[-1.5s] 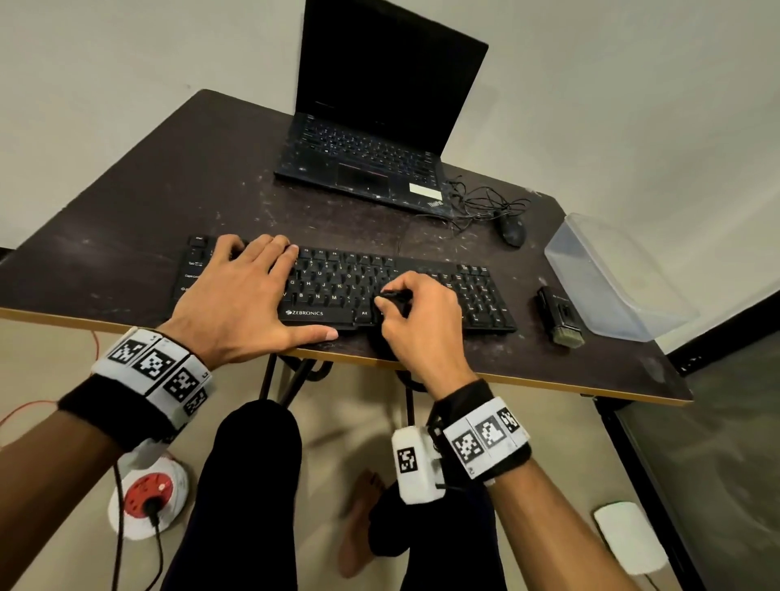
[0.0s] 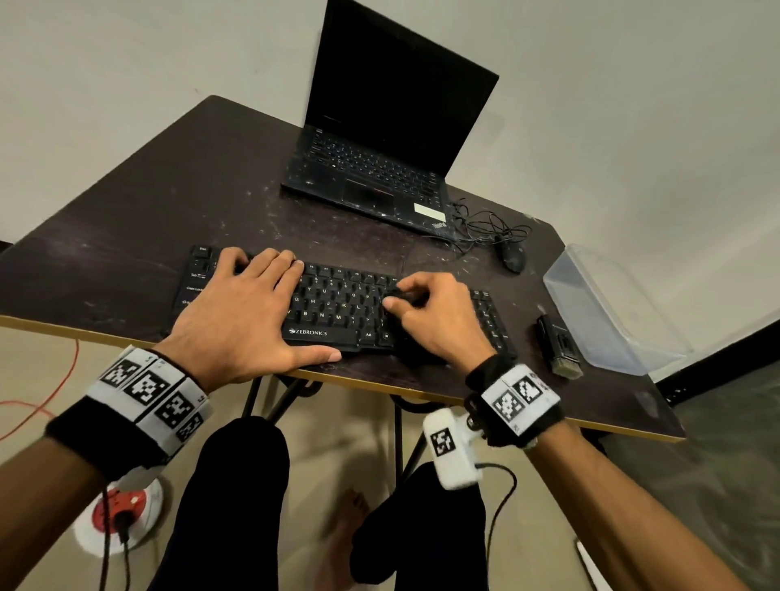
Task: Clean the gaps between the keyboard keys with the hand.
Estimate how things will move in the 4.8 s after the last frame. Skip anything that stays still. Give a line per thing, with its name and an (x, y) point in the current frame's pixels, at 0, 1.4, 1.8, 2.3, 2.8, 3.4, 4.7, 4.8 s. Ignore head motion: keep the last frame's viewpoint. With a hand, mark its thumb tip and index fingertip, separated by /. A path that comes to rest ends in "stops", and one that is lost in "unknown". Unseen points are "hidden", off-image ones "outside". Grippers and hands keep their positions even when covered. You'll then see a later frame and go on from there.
black keyboard: (345, 307) (345, 307) (341, 306) (333, 303) (329, 303) (326, 301) (359, 304) (357, 303)
small black cleaning cloth: (406, 299) (397, 265) (326, 256) (352, 254) (236, 235) (225, 226) (439, 291) (433, 287)
left hand: (337, 349)/(287, 270) (340, 349)/(297, 262) (339, 347)/(295, 263) (222, 348)/(214, 238) (224, 349)/(202, 220) (225, 337)/(181, 194) (223, 342)/(203, 232) (227, 343)/(204, 232)
right hand: (390, 297)/(398, 292) (389, 266)/(392, 263) (311, 262)/(312, 261) (338, 258)/(336, 255) (223, 241)/(220, 239) (226, 231)/(215, 227) (422, 294)/(424, 285) (419, 291)/(418, 283)

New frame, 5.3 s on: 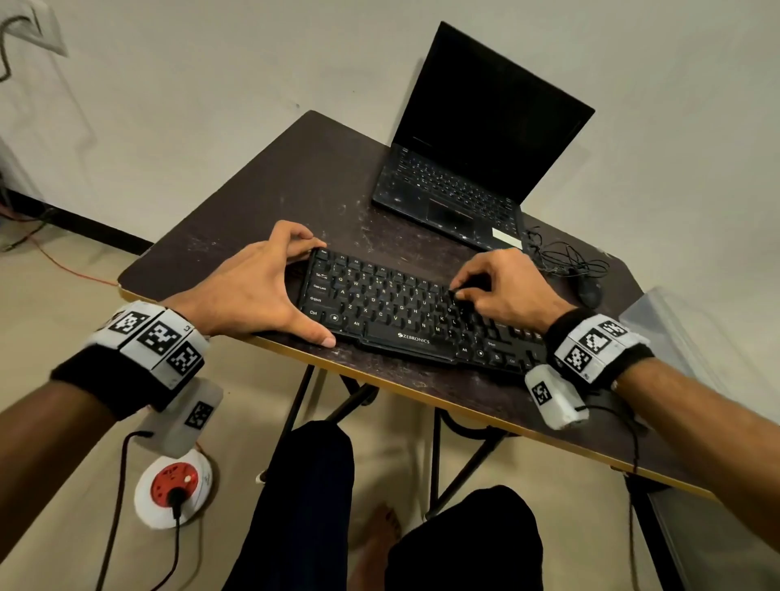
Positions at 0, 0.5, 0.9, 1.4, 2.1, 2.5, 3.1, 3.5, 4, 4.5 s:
black keyboard: (441, 319) (430, 319) (437, 320) (449, 323) (454, 325) (460, 324) (453, 322) (460, 325) stops
small black cleaning cloth: (472, 289) (334, 239) (330, 264) (336, 288) (351, 262) (375, 280) (388, 257) (392, 266) (413, 267) (412, 307)
right hand: (458, 297)/(453, 293) (318, 251)/(317, 248) (309, 275)/(312, 270) (315, 301)/(322, 296) (331, 268)/(339, 268) (362, 285)/(366, 281) (379, 268)/(383, 267) (392, 273)/(394, 269) (417, 276)/(412, 273) (417, 319)/(414, 317)

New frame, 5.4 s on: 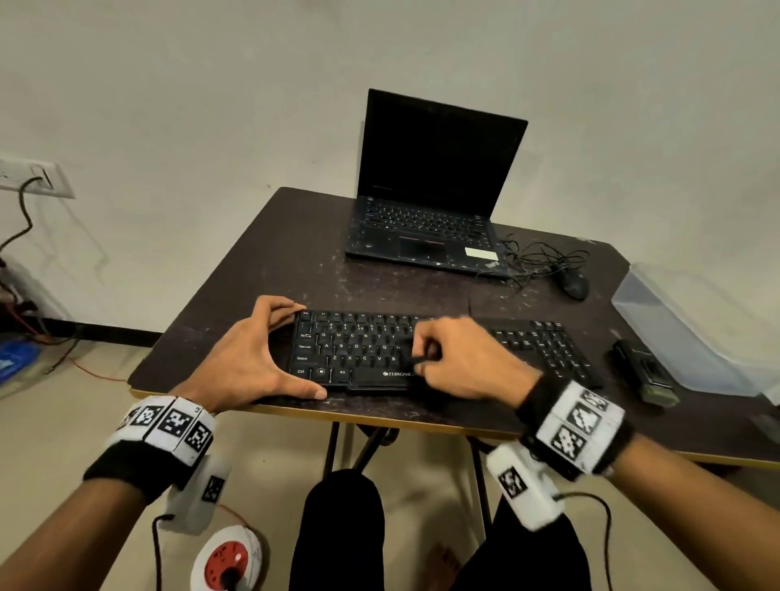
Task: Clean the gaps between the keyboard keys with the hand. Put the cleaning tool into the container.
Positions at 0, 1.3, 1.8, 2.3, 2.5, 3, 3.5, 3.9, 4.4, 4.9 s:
black keyboard: (442, 353) (439, 351) (438, 355) (444, 354) (443, 351) (446, 348) (440, 351) (437, 351) (421, 351) (442, 357)
small black cleaning cloth: (423, 355) (453, 341) (474, 357) (483, 359) (482, 332) (426, 375) (368, 366) (596, 369) (744, 395) (711, 415)
left hand: (325, 403)/(303, 308) (324, 401)/(301, 311) (325, 402)/(305, 310) (325, 402)/(305, 311) (327, 400)/(307, 310) (329, 397)/(307, 308) (325, 402)/(307, 310) (334, 400)/(316, 309) (330, 400)/(323, 302) (584, 438)/(571, 378)
right hand: (426, 368)/(422, 367) (454, 349)/(452, 346) (471, 366)/(472, 362) (478, 370)/(486, 367) (478, 334)/(482, 332) (419, 378)/(427, 377) (368, 369)/(360, 358) (590, 370)/(595, 367) (760, 395)/(758, 385) (717, 431)/(721, 406)

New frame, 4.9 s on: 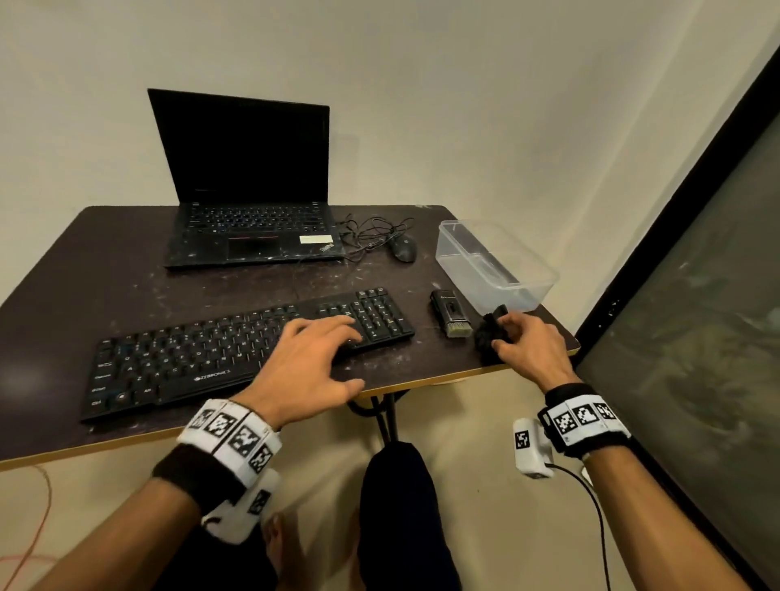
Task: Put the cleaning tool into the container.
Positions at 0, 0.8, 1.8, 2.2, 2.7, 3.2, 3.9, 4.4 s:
black keyboard: (256, 349) (260, 344) (286, 281) (256, 285) stops
small black cleaning cloth: (492, 333) (491, 329) (491, 329) (496, 334) (490, 334) (524, 311) (506, 274) (504, 279)
dark cleaning brush: (451, 313) (451, 313) (451, 313) (451, 313) (453, 315) (468, 315) hidden hidden
left hand: (367, 384)/(366, 336) (166, 344)/(82, 358) (187, 253)/(156, 261) (448, 339)/(433, 286) (461, 342)/(443, 284) (480, 339)/(457, 289) (495, 285)/(484, 264) (498, 288)/(485, 273)
right hand: (494, 344)/(498, 323) (363, 351)/(385, 300) (356, 291)/(386, 261) (507, 324)/(507, 310) (483, 345)/(483, 315) (512, 319)/(509, 306) (510, 278)/(504, 277) (509, 275)/(502, 278)

